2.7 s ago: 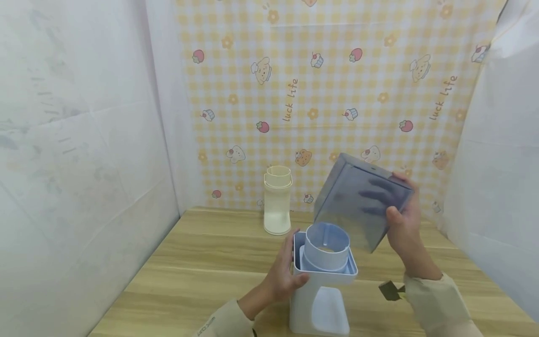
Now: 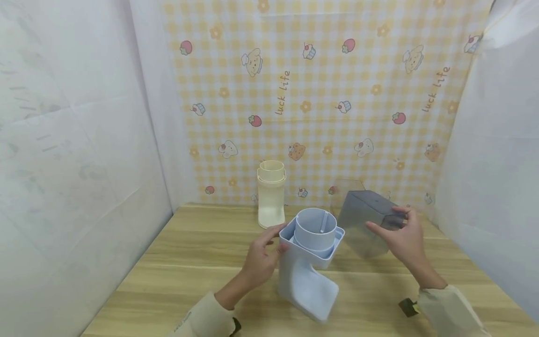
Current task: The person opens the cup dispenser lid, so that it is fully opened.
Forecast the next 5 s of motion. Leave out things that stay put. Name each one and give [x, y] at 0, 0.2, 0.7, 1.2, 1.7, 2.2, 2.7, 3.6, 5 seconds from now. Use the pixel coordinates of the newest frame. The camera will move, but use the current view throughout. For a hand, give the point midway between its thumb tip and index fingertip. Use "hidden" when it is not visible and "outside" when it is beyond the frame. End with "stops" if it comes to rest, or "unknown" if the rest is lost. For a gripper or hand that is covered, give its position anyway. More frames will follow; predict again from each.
translucent gray dispenser lid: [369, 223] [367, 225] [363, 228] [361, 229] [361, 230] [360, 228] [358, 226] stops
light blue cup dispenser base: [309, 262] [309, 262] [307, 258] [307, 256] [309, 255] [310, 254] [310, 251] [311, 238] [310, 213]
left hand: [286, 236] [283, 233] [281, 231] [281, 230] [289, 235] [293, 234] [296, 231] [297, 221] [298, 200]
right hand: [381, 216] [377, 219] [369, 221] [366, 221] [363, 224] [360, 225] [367, 225] [368, 224] [362, 222]

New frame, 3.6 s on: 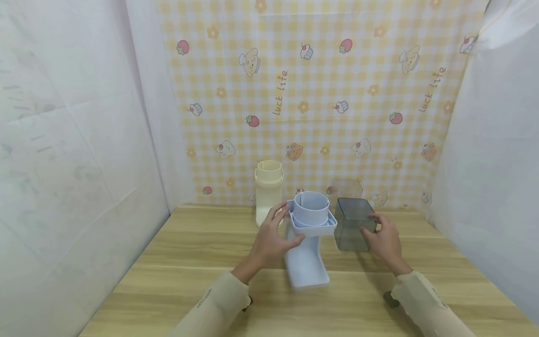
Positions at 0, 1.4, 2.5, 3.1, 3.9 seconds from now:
light blue cup dispenser base: [309, 238] [308, 213] [307, 199] [306, 194] [305, 193]
left hand: [295, 221] [296, 200] [295, 186] [294, 181] [290, 181]
right hand: [365, 224] [360, 221] [358, 217] [351, 220] [342, 225]

